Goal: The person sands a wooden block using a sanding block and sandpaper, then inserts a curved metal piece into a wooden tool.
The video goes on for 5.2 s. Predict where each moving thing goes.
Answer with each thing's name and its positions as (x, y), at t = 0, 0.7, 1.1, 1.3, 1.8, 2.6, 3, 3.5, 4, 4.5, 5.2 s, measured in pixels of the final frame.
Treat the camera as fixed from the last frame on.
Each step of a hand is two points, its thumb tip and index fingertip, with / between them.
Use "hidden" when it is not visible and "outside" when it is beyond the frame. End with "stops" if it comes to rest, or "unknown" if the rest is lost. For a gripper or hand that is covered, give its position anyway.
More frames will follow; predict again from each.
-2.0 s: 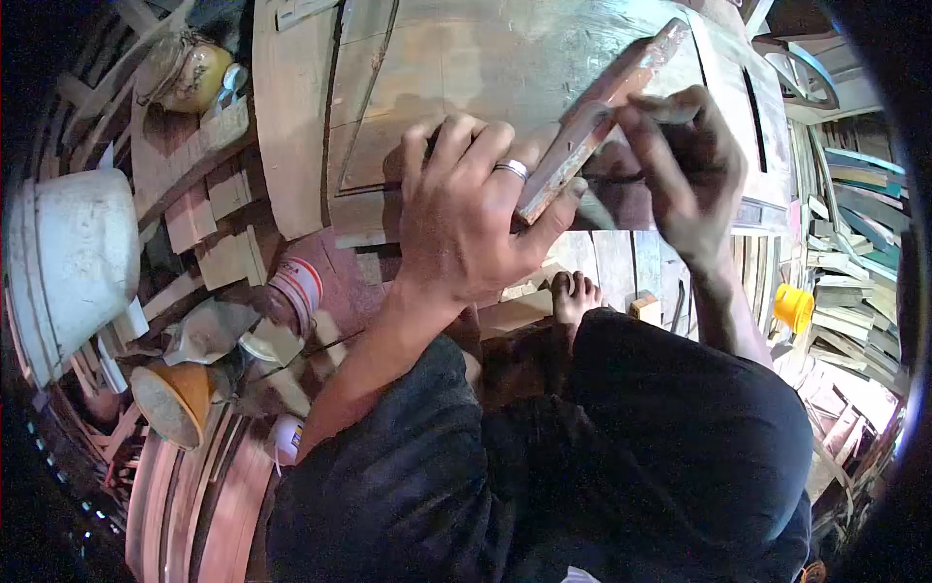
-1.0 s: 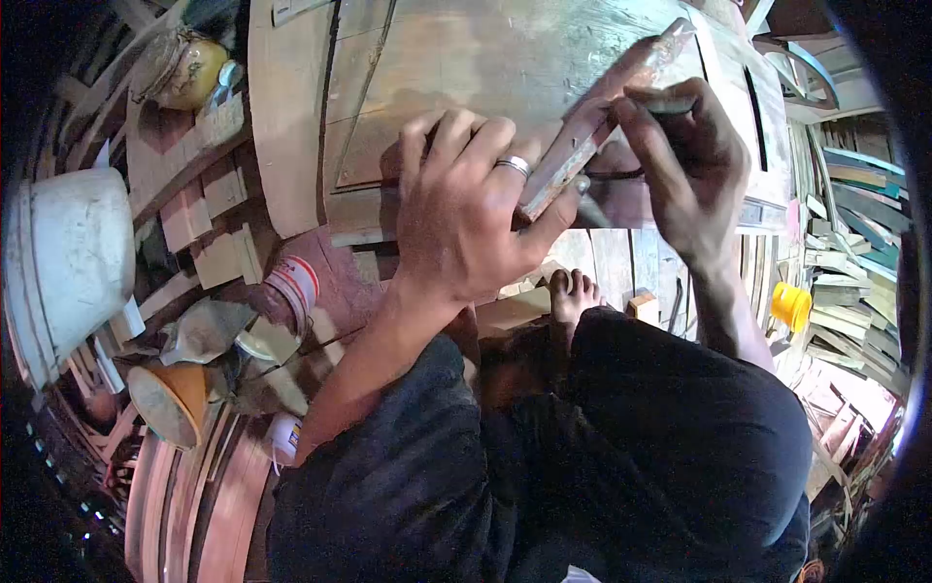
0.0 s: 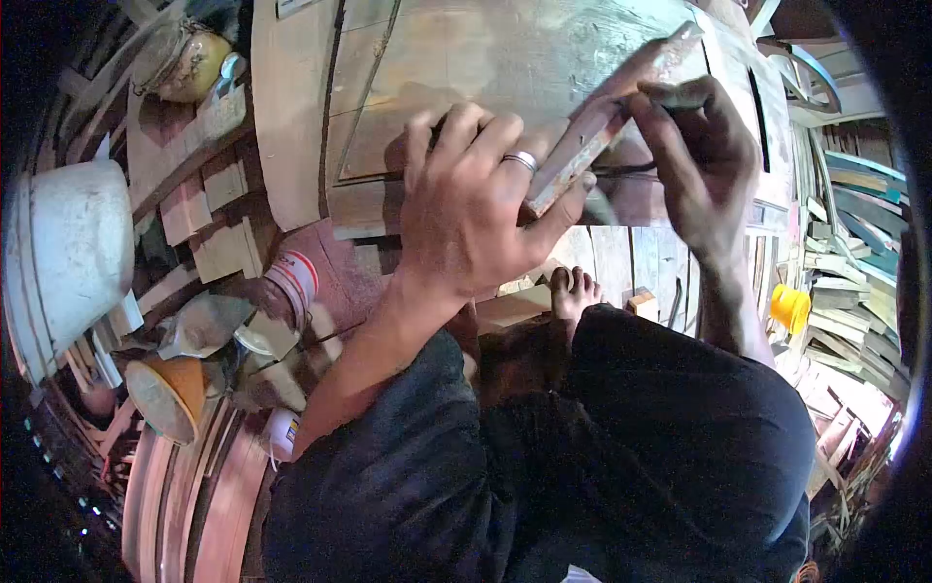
curved metal piece: (639, 168) (633, 181) (626, 192) (636, 175) (639, 169) (639, 167) (628, 188) (626, 190) (624, 199) (638, 178) (630, 196)
right hand: (642, 105)/(639, 90) (627, 122)/(630, 110) (633, 132)/(629, 122) (638, 110)/(637, 103) (640, 104)/(639, 98) (634, 115)/(631, 100) (623, 129)/(626, 118) (615, 131)/(618, 119) (614, 139)/(619, 117) (628, 125)/(625, 114) (628, 130)/(628, 123)

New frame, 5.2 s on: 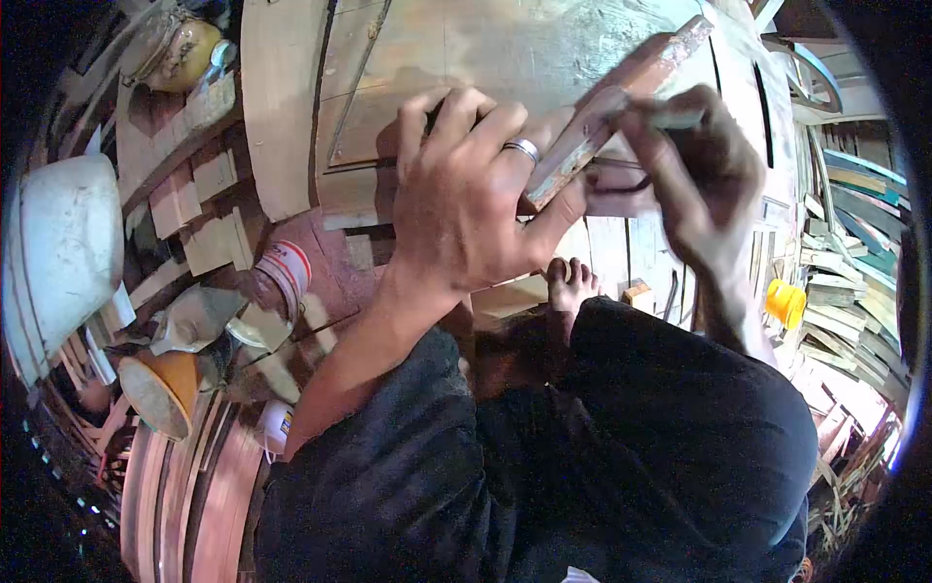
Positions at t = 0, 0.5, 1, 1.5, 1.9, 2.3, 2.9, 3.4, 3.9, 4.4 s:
curved metal piece: (635, 187) (641, 175) (646, 165) (648, 163) (631, 194) (648, 163) (635, 184) (646, 172) (654, 166) (648, 182)
left hand: (576, 191)/(535, 132) (575, 184)/(545, 122) (578, 182)/(550, 115) (579, 186)/(525, 144) (577, 187)/(552, 121) (573, 181)/(539, 123) (576, 188)/(555, 113) (578, 185)/(556, 113) (584, 186)/(547, 121) (585, 183)/(549, 123)
right hand: (635, 118)/(634, 110) (640, 109)/(638, 95) (647, 102)/(642, 93) (647, 96)/(642, 84) (625, 129)/(626, 114) (646, 95)/(648, 81) (625, 123)/(625, 111) (639, 107)/(636, 97) (659, 100)/(652, 88) (642, 110)/(640, 96)

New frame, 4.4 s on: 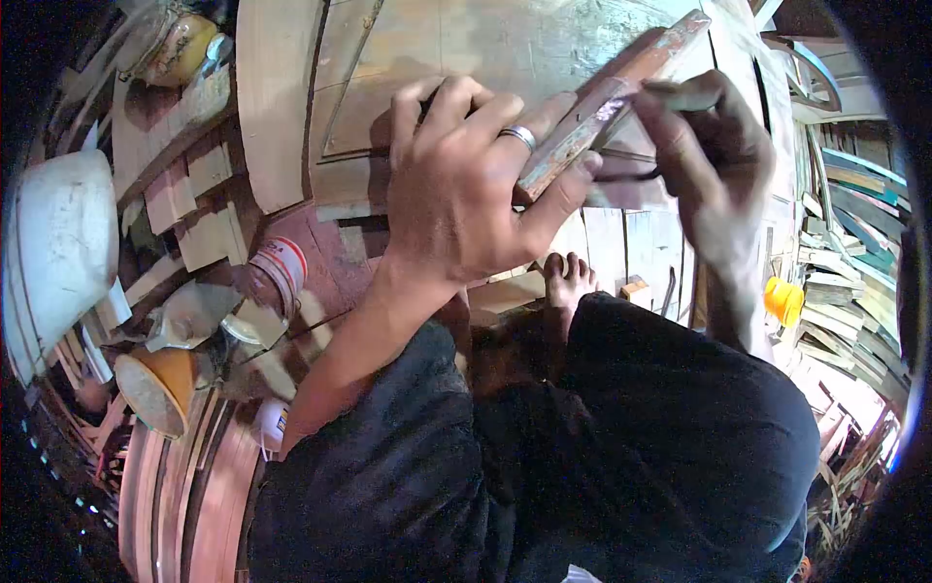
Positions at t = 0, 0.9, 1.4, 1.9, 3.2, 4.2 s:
wooden block wrapped with sandpaper: (610, 102) (610, 106) (602, 101) (603, 110) (620, 100) (615, 127)
curved metal piece: (648, 173) (632, 194) (652, 178) (656, 94) (591, 166) (633, 118)
left hand: (584, 174)/(547, 115) (581, 172)/(547, 116) (584, 178)/(577, 88) (559, 178)/(576, 90) (596, 231)/(571, 162) (596, 273)/(593, 152)
right hand: (642, 101)/(639, 87) (627, 119)/(627, 111) (654, 111)/(646, 98) (662, 118)/(633, 63) (627, 165)/(594, 126) (654, 111)/(654, 96)

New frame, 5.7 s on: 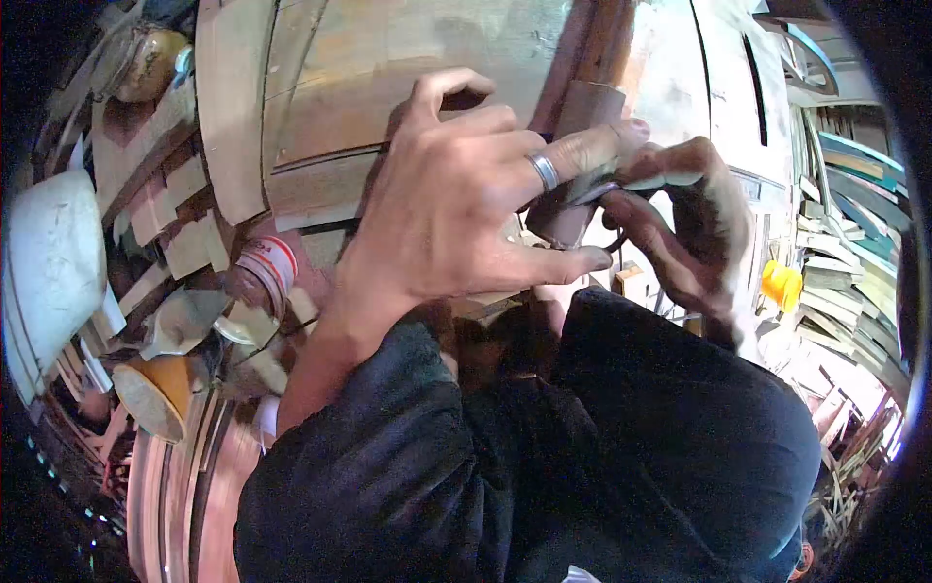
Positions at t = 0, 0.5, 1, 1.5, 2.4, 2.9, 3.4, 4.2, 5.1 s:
wooden block wrapped with sandpaper: (593, 105) (608, 100) (600, 88) (596, 88) (592, 89) (590, 88) (589, 87) (592, 88) (577, 47)
curved metal piece: (600, 192) (606, 224) (633, 232) (632, 231) (629, 234) (632, 239) (627, 248) (631, 246) (622, 248)
left hand: (578, 271)/(617, 146) (574, 236)/(636, 125) (581, 240)/(635, 122) (596, 250)/(633, 119) (591, 249)/(629, 120) (590, 250)/(628, 121) (590, 246)/(620, 122) (585, 247)/(623, 122) (588, 245)/(609, 108)
right hand: (604, 208)/(621, 177) (603, 247)/(620, 221) (614, 194)/(629, 162) (633, 190)/(641, 158) (617, 189)/(637, 176) (618, 199)/(628, 183) (608, 197)/(623, 195) (613, 196)/(630, 186) (615, 198)/(618, 199)

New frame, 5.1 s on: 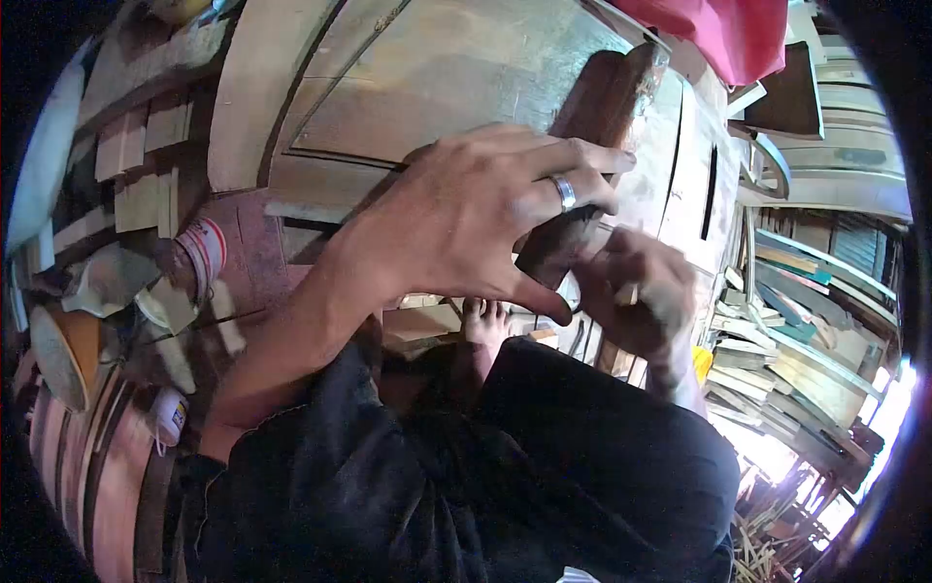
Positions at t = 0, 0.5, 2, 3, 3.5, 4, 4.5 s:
wooden block wrapped with sandpaper: (594, 138) (597, 140) outside outside outside outside outside
curved metal piece: (580, 305) (597, 300) (676, 227) (527, 125) (500, 178) (498, 192) (499, 201)
left hand: (552, 297)/(603, 193) (554, 288)/(597, 198) (530, 193)/(520, 56) (450, 146)/outside (466, 153)/(490, 1) (463, 180)/(506, 23) (456, 174)/(506, 26)
right hand: (581, 263)/(587, 265) (596, 249)/(616, 243) (672, 171)/(681, 144) (500, 74)/(496, 58) (478, 121)/(475, 103) (484, 129)/(481, 118) (490, 147)/(490, 132)

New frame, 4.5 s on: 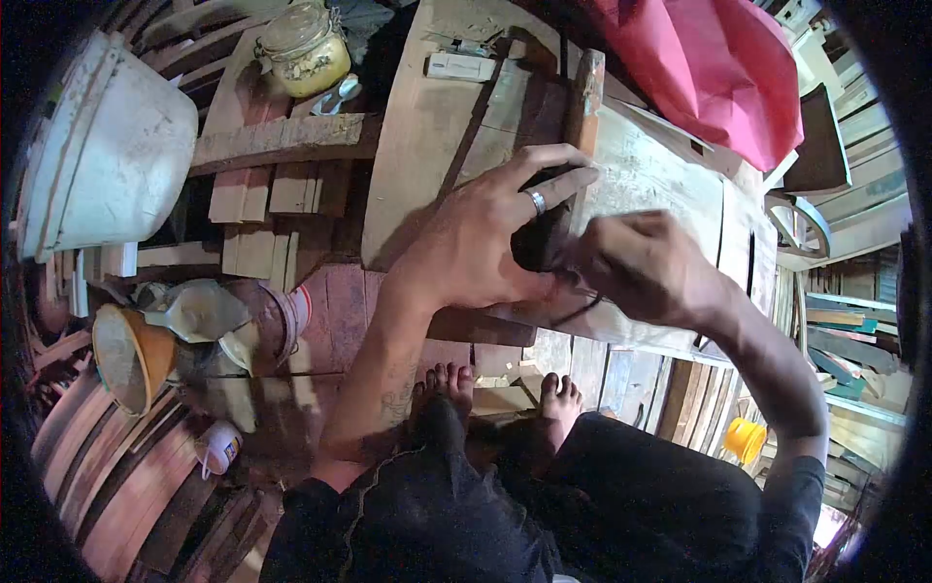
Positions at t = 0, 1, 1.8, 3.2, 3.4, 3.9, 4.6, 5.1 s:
curved metal piece: (591, 303) (600, 276) (597, 287) (593, 304) (596, 293) (602, 279) (591, 269) (572, 303)
right hand: (586, 264)/(587, 254) (599, 244)/(595, 224) (597, 260)/(591, 237) (589, 274)/(590, 255) (592, 266)/(593, 250) (601, 246)/(599, 235) (591, 235)/(584, 217) (579, 295)/(579, 277)

